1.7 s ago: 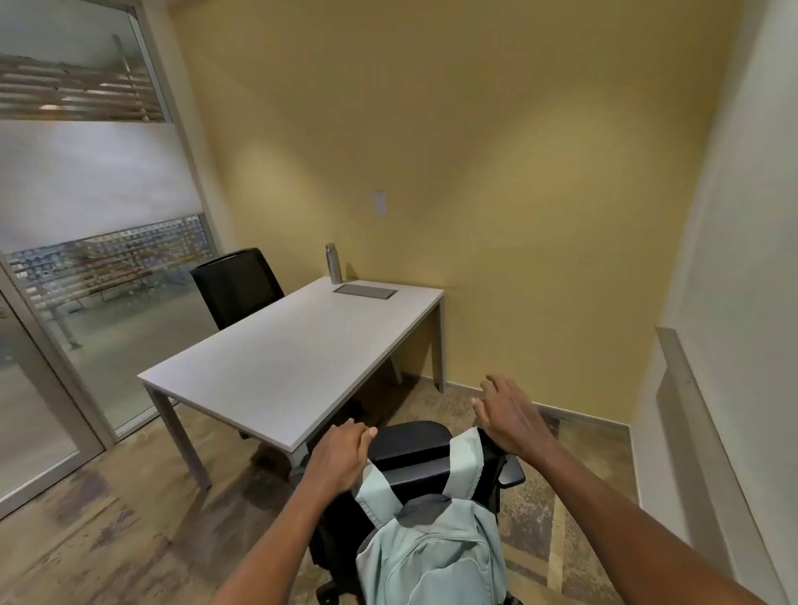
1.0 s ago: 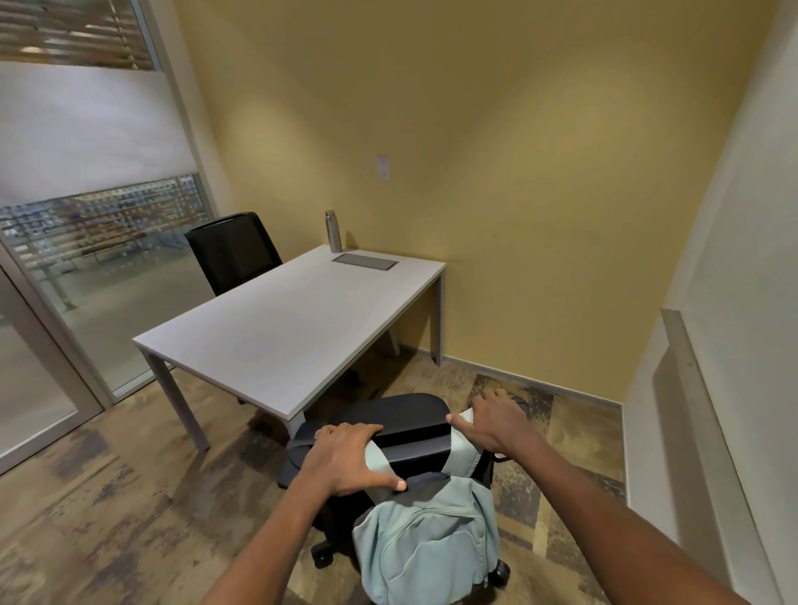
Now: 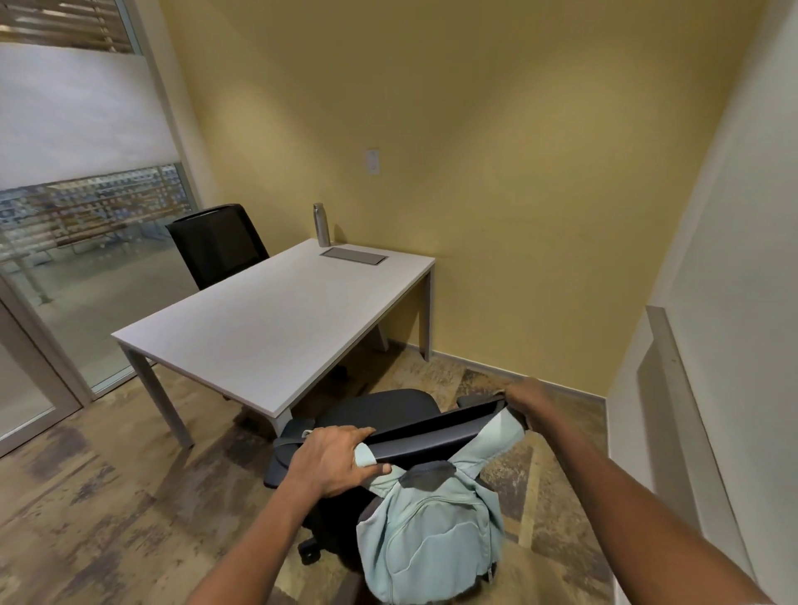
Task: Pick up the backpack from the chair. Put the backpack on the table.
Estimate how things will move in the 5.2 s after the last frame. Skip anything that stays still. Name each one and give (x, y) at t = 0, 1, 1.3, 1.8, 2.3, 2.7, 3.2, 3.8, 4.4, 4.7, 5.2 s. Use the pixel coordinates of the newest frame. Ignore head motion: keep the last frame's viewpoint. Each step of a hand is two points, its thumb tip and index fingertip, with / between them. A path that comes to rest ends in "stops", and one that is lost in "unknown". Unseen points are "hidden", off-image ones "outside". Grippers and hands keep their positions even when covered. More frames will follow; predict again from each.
light blue-green backpack: (429, 531) (390, 582) (392, 561) (388, 583) (380, 590) (367, 583) (401, 588) (570, 549) (687, 461) (692, 381) (636, 295)
left hand: (390, 464)/(373, 422) (398, 464)/(378, 428) (392, 462)/(375, 428) (392, 465)/(371, 422) (294, 445)/(271, 447) (288, 475)/(261, 493) (381, 524)/(398, 452) (527, 402)/(534, 418) (635, 294)/(657, 307) (641, 251)/(646, 275) (602, 213)/(608, 228)
right hand: (509, 393)/(506, 398) (404, 474)/(408, 486) (408, 511)/(415, 509) (411, 501)/(414, 507) (403, 494)/(405, 496) (406, 476)/(393, 483) (437, 446)/(432, 456) (623, 398)/(658, 416) (765, 415)/(771, 385) (757, 317)/(763, 317) (686, 252)/(687, 247)

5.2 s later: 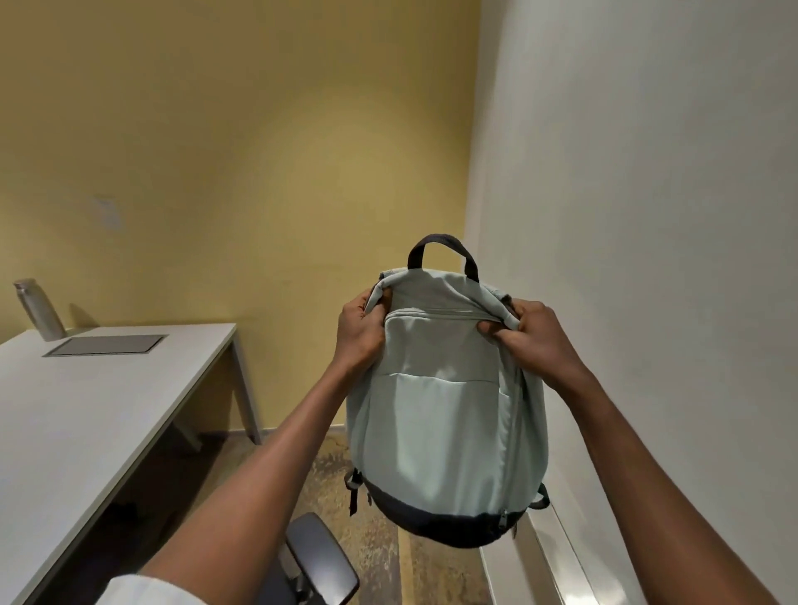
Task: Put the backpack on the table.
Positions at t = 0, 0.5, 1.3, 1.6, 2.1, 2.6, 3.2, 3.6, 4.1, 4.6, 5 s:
light blue-green backpack: (446, 403) (407, 346) (349, 310) (331, 301) (335, 288) (321, 279) (258, 273) (216, 267) (186, 266) (181, 279) (181, 280)
left hand: (385, 289)/(397, 304) (357, 262)/(371, 262) (302, 244)/(311, 247) (288, 241)/(296, 244) (293, 231)/(301, 229) (278, 229)/(283, 231) (214, 224)/(218, 230) (178, 219)/(181, 222) (151, 218)/(154, 219) (157, 236)/(159, 240) (155, 240)/(141, 237)
right hand: (483, 328)/(482, 321) (429, 280)/(427, 273) (360, 255)/(361, 253) (344, 252)/(342, 249) (342, 240)/(344, 241) (326, 236)/(330, 237) (264, 230)/(268, 233) (226, 228)/(230, 231) (195, 231)/(205, 233) (192, 246)/(195, 242) (194, 240)/(188, 231)

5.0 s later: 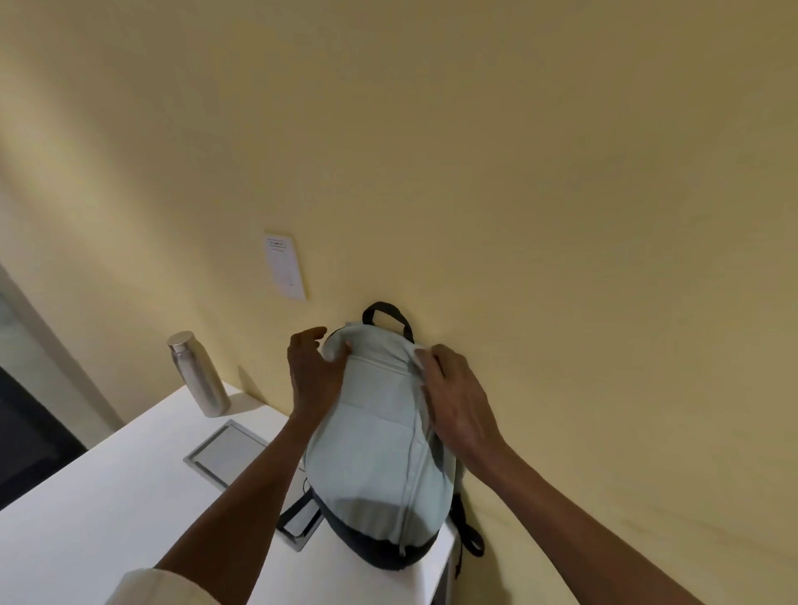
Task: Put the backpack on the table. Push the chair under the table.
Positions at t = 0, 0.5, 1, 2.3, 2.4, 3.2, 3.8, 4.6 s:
left hand: (348, 346)/(325, 333) (351, 396)/(352, 361) (348, 393)/(339, 360) outside outside unknown
right hand: (431, 382)/(421, 352) (425, 393)/(410, 365) (416, 389)/(425, 343) outside/(728, 546) outside unknown

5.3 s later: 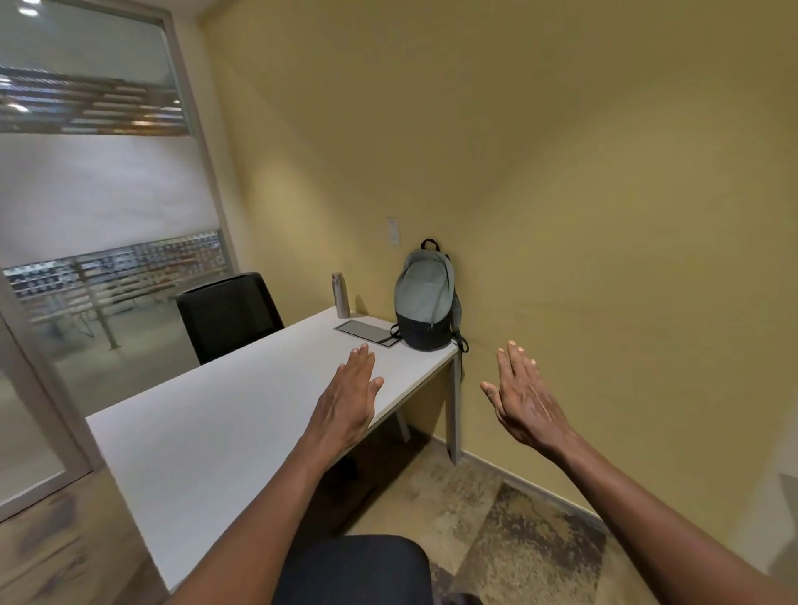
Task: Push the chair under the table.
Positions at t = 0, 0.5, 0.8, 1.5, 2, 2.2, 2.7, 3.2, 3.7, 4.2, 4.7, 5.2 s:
black office chair: (358, 574) (358, 574) (358, 574) (358, 574) outside outside outside outside outside outside (376, 598) (391, 535)
left hand: (375, 377)/(368, 347) (257, 466)/(263, 423) (218, 504)/(229, 453) outside outside outside outside outside outside outside/(345, 587) (381, 585)/(360, 529) (406, 508)/(371, 479)
right hand: (487, 382)/(506, 349) (410, 491)/(448, 441) (377, 529)/(422, 468) outside outside outside outside outside outside outside (491, 548)/(541, 538) (483, 470)/(514, 465)

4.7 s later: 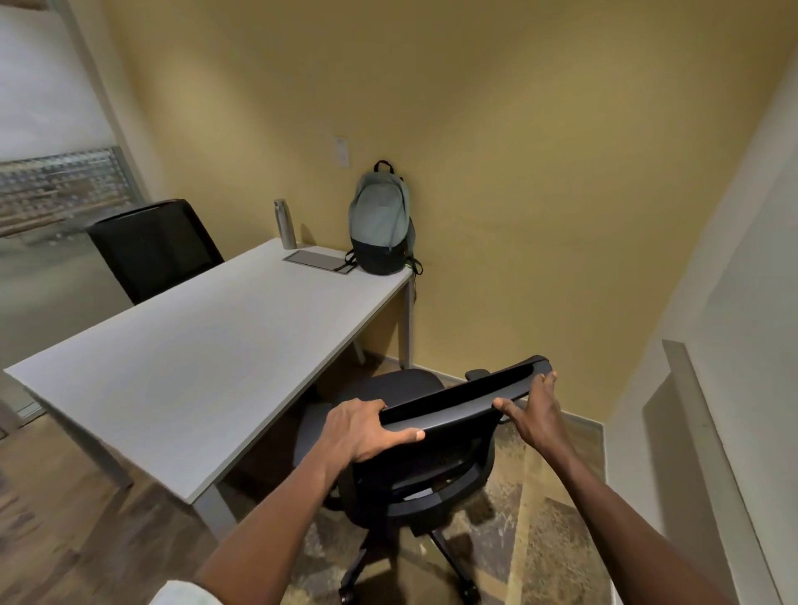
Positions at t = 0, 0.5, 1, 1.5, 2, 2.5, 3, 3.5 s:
black office chair: (410, 449) (399, 424) (393, 406) (381, 402) (369, 397) (354, 391) (342, 387) (338, 388)
left hand: (426, 431)/(385, 406) (428, 381)/(382, 371) (417, 355)/(376, 363) (405, 340)/(365, 360) (387, 330)/(352, 351) (358, 322)/(325, 342) (345, 314)/(314, 335) (340, 315)/(309, 336)
right hand: (495, 400)/(529, 389) (477, 351)/(499, 346) (457, 324)/(471, 328) (412, 337)/(433, 331) (397, 325)/(413, 314) (372, 314)/(386, 310) (357, 310)/(371, 291) (354, 310)/(369, 289)

